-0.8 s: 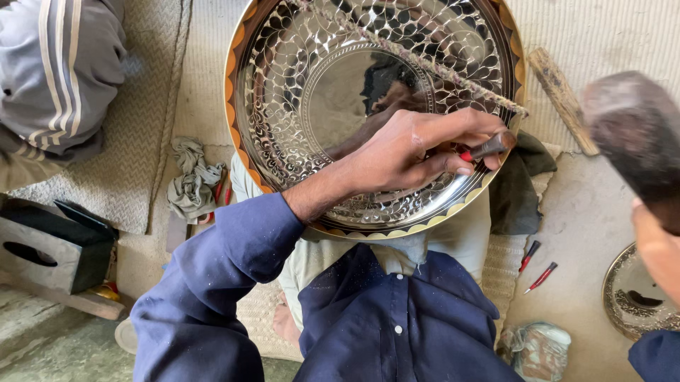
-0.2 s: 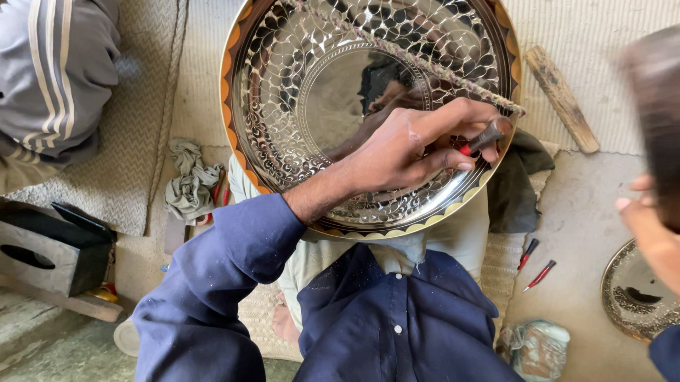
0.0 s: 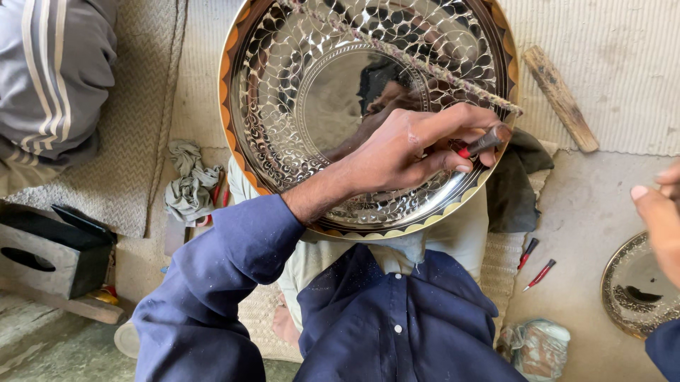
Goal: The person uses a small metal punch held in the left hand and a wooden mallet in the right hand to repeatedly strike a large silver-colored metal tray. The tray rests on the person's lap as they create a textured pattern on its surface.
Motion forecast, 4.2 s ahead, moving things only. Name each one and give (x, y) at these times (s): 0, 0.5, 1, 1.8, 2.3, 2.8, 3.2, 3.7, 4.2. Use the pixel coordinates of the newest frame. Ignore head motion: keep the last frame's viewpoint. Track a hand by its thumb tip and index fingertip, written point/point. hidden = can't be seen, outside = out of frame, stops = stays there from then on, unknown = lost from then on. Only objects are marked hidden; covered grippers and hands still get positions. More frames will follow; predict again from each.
dark wooden mallet: (641, 129) (594, 145) (646, 103) (610, 145) (644, 122) (584, 209) (646, 249) (611, 158) (596, 158)
left hand: (465, 167)/(493, 116) (465, 158)/(496, 110) (466, 159)/(495, 108) (469, 163)/(500, 114) (467, 164)/(496, 121) (467, 164)/(505, 111) (466, 160)/(508, 116) (466, 160)/(505, 119) (467, 161)/(500, 125)
right hand: (640, 196)/(639, 202) (634, 185)/(639, 186) (622, 191)/(643, 186) (629, 189)/(640, 160) (620, 185)/(651, 150) (500, 214)/(562, 200) (606, 232)/(623, 226) (595, 212)/(624, 188) (619, 220)/(633, 202)

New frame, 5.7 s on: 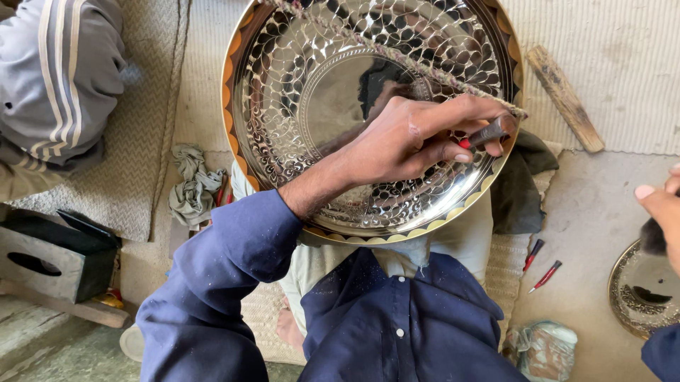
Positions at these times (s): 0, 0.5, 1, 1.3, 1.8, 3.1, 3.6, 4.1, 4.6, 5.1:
small metal punch with red band: (486, 134) (479, 117) (478, 168) (485, 181) (484, 184) (481, 168) (482, 170) (484, 172) (479, 176) (464, 151)
dark wooden mallet: (654, 238) (642, 141) (582, 205) (640, 285) (592, 218) (653, 170) (603, 185) (663, 177) (582, 193) (594, 170)
left hand: (466, 156)/(499, 106) (464, 145)/(484, 103) (462, 188)/(501, 140) (463, 199)/(511, 163) (458, 193)/(506, 173) (460, 185)/(497, 146) (461, 186)/(498, 156) (459, 185)/(501, 158) (460, 187)/(504, 158) (460, 176)/(475, 129)
right hand: (646, 193)/(662, 190) (587, 204)/(627, 186) (514, 235)/(561, 216) (592, 268)/(631, 270) (572, 256)/(646, 227) (613, 225)/(629, 227) (610, 228)/(625, 233) (622, 238)/(636, 231) (608, 234)/(625, 227) (627, 206)/(644, 169)

